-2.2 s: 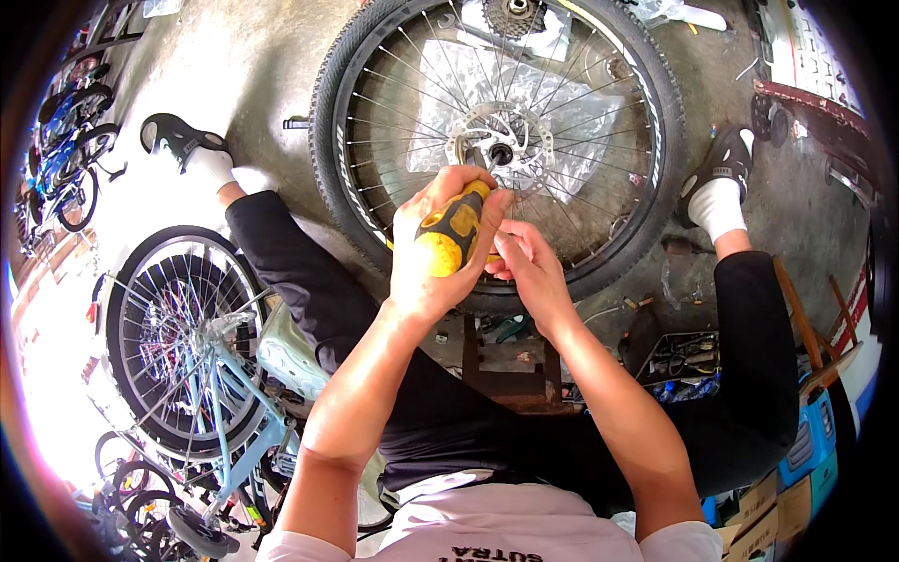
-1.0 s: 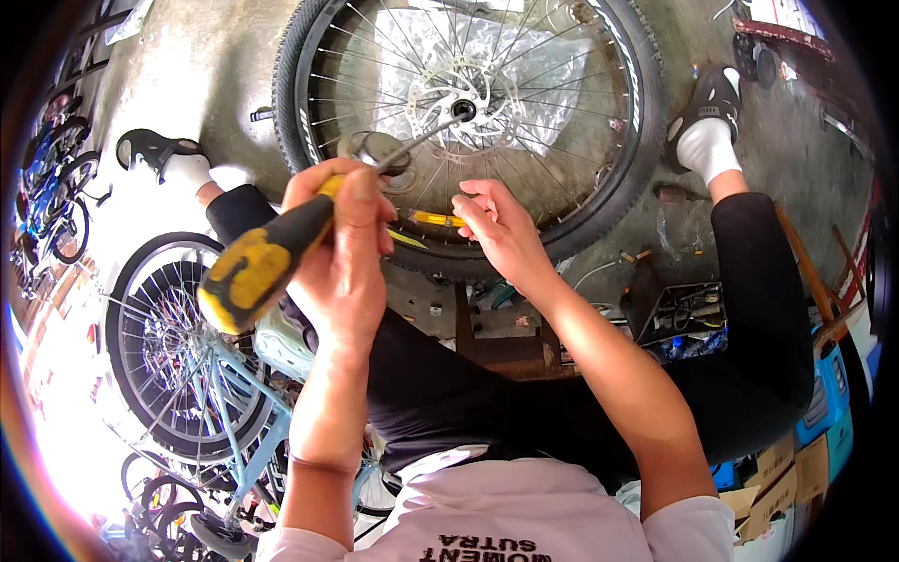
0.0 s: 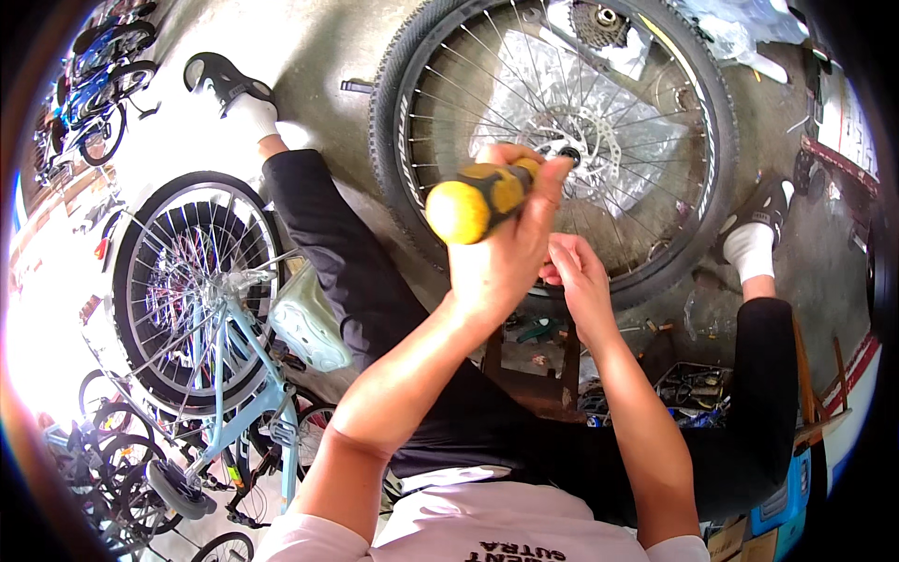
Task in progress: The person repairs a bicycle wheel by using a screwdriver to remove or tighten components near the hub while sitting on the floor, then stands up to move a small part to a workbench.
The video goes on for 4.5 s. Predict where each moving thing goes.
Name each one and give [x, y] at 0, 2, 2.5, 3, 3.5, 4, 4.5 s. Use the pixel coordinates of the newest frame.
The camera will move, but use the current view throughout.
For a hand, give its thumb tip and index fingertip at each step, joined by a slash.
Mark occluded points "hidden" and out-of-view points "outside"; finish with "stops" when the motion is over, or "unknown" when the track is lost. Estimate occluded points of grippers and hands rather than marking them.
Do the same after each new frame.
yellow and black screwdriver with a round magnet on its shaft: [494, 190] [515, 207] [510, 225] [478, 278] [504, 241] [517, 216] [512, 224]
left hand: [559, 168]/[538, 172] [569, 185]/[546, 179] [559, 193]/[542, 191] [543, 231]/[523, 220] [561, 204]/[542, 198] [571, 195]/[546, 185] [567, 202]/[545, 195]

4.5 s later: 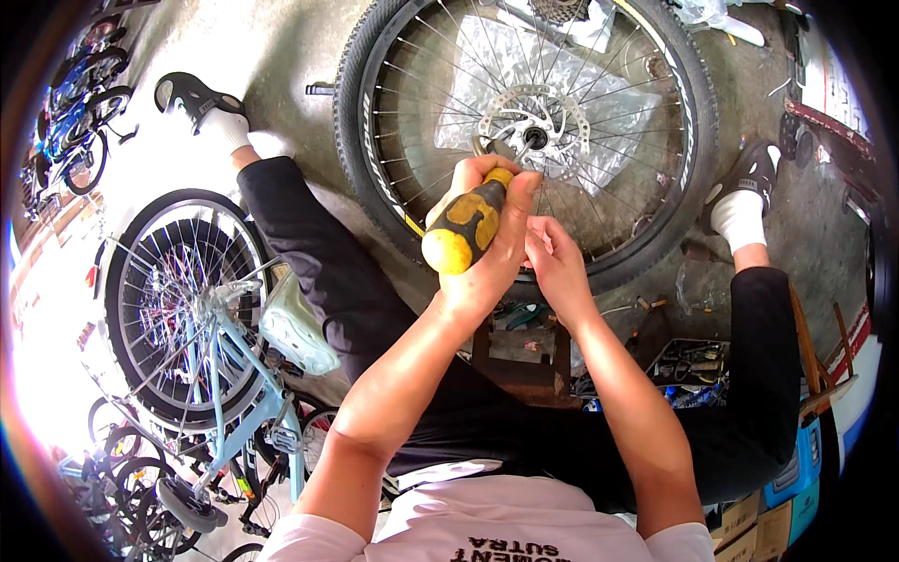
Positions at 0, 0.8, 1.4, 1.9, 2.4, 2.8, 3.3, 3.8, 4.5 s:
yellow and black screwdriver with a round magnet on its shaft: [475, 211] [498, 155] [487, 137] [488, 141] [472, 173] [509, 220] [523, 227] stops
left hand: [530, 182]/[508, 177] [556, 151]/[531, 147] [554, 145]/[535, 143] [560, 147]/[539, 142] [539, 165]/[523, 155] [554, 204]/[530, 177] [552, 206]/[529, 183] [558, 200]/[527, 176] [560, 202]/[527, 182]
right hand: [522, 231]/[518, 225] [516, 229]/[514, 223] [509, 221]/[512, 213] [509, 220]/[512, 213] [513, 221]/[515, 214] [518, 227]/[518, 219] [524, 239]/[527, 246] [527, 240]/[524, 243] [527, 237]/[521, 235]

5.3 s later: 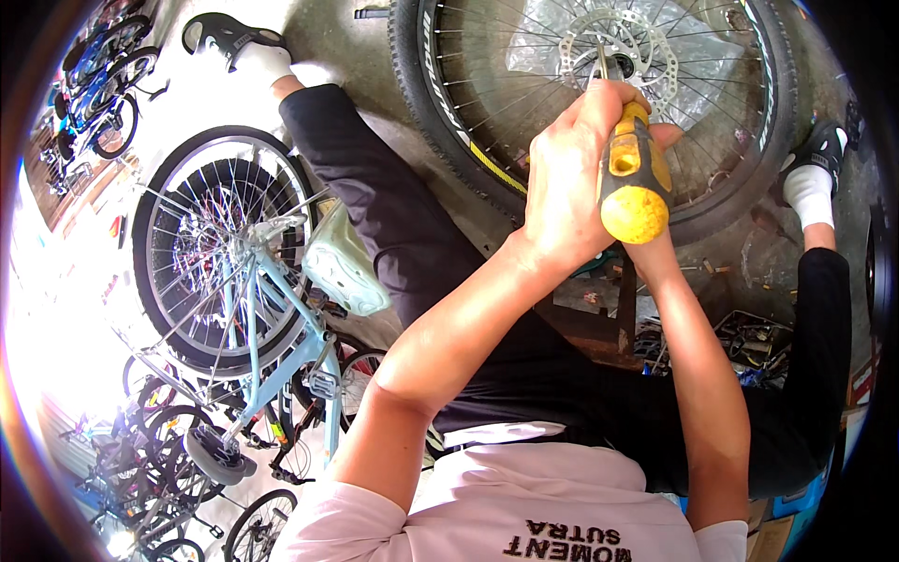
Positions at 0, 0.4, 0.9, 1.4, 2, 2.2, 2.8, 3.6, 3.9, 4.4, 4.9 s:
yellow and black screwdriver with a round magnet on its shaft: [632, 155] [595, 136] [578, 151] [633, 186] [576, 108] [581, 120] [566, 144] [577, 145] [594, 112] [616, 168] [583, 84]
left hand: [667, 135]/[636, 110] [646, 121]/[608, 100] [633, 132]/[602, 108] [658, 162]/[641, 125] [632, 91]/[608, 81] [637, 102]/[612, 85] [632, 122]/[603, 103] [640, 122]/[610, 100] [642, 100]/[620, 81] [657, 144]/[636, 113] [643, 78]/[620, 69]
right hand: [607, 175]/[600, 177] [601, 172]/[594, 167] [594, 176]/[590, 169] [596, 195]/[596, 182] [583, 190]/[587, 179] stops

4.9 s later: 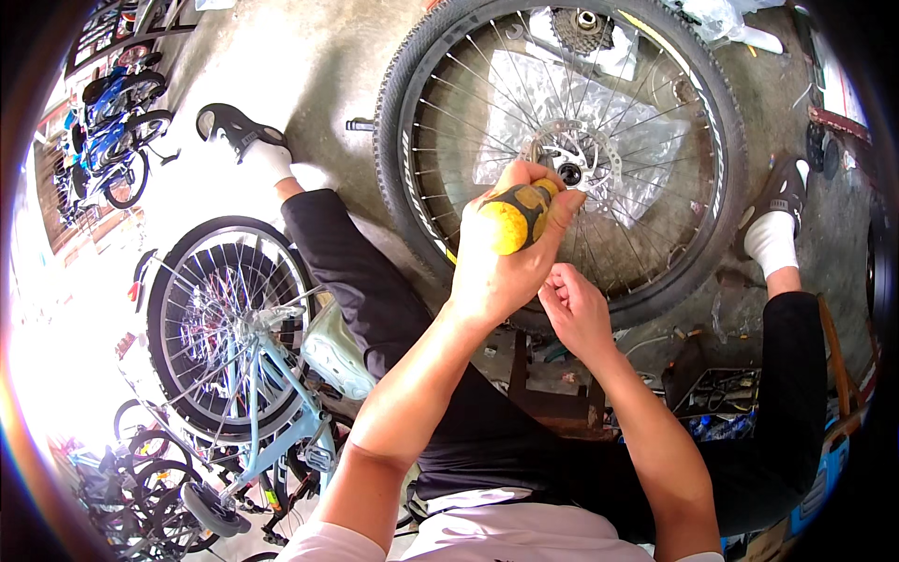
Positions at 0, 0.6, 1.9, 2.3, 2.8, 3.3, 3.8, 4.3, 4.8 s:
yellow and black screwdriver with a round magnet on its shaft: [523, 211] [562, 307] [486, 447] [480, 430] [570, 387] [606, 304] [670, 247] hidden [683, 405]
left hand: [573, 198]/[556, 190] [589, 284]/[571, 251] [532, 428]/[514, 404] [524, 407]/[508, 389] [585, 365]/[594, 342] [589, 298]/[602, 248] [557, 338]/[563, 309] [531, 324]/[530, 305] [516, 321]/[515, 306]
right hand: [540, 288]/[546, 276] [541, 299]/[551, 279] [621, 293]/[632, 277] [640, 267]/[660, 255] [693, 255]/[703, 253] [584, 323]/[585, 313] [656, 289]/[672, 256] unknown

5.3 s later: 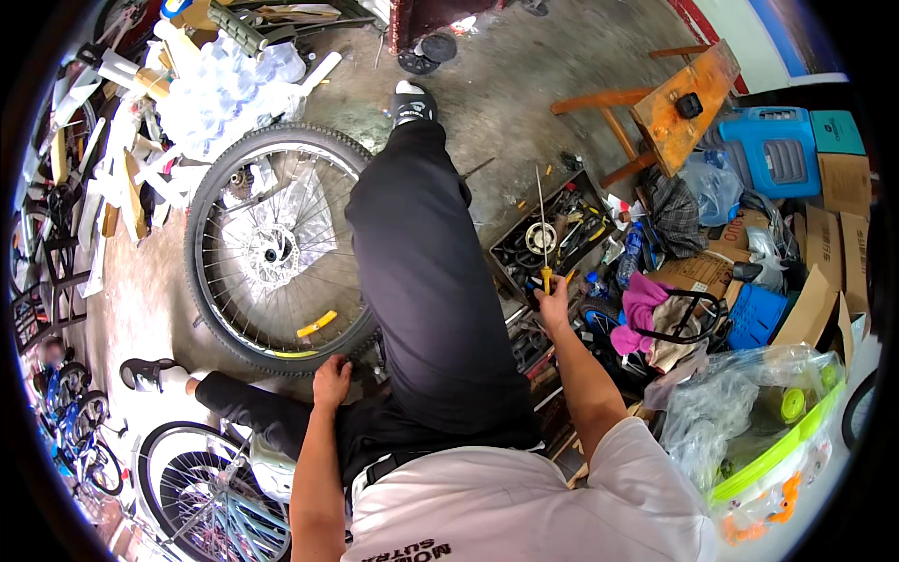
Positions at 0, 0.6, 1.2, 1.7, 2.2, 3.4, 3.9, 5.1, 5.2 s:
bicycle wheel with black knobby tire and disc rotor: [272, 253] [272, 253] [293, 255] [287, 265] [274, 260] [246, 244] [230, 247] [250, 239] [234, 245]
left hand: [348, 364]/[341, 360] [300, 345]/[286, 353] [231, 356]/[255, 351] [229, 378]/[248, 367] [218, 377]/[234, 365] [193, 366]/[212, 360] [184, 378]/[196, 356] [193, 366]/[210, 359] [185, 373]/[193, 354]
right hand: [535, 289]/[544, 277] [623, 189]/[627, 183] [387, 144]/[409, 152] [378, 139]/[395, 151] [373, 125]/[394, 132] [340, 95]/[370, 100] [352, 72]/[370, 78] [359, 90]/[373, 98] [356, 69]/[366, 73]

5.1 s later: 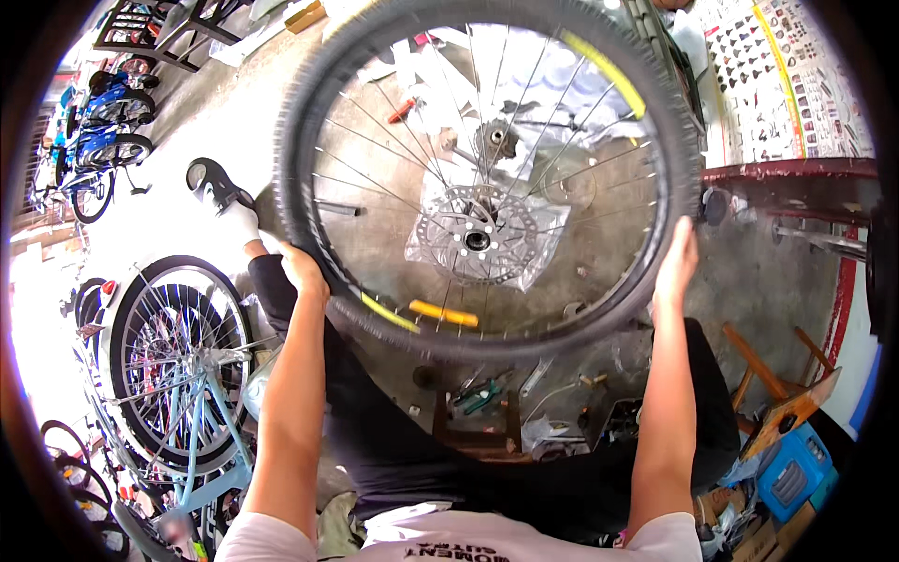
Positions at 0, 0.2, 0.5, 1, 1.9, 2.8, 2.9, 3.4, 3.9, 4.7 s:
bicycle wheel with black knobby tire and disc rotor: [478, 228] [472, 231] [471, 219] [470, 221] [492, 209] [617, 218] [654, 261] [647, 309] [664, 318] [685, 293]
left hand: [278, 247]/[298, 250] [265, 249]/[289, 237] [282, 238]/[304, 245] [276, 240]/[296, 242] [268, 245]/[289, 246] [432, 287]/[467, 281] [452, 293]/[485, 288] [511, 347]/[501, 342] [536, 370]/[521, 357] [532, 354]/[528, 351]
right hand: [678, 219]/[669, 222] [706, 218]/[694, 213] [686, 202]/[681, 212] [691, 211]/[686, 212] [819, 219]/[797, 191] unknown

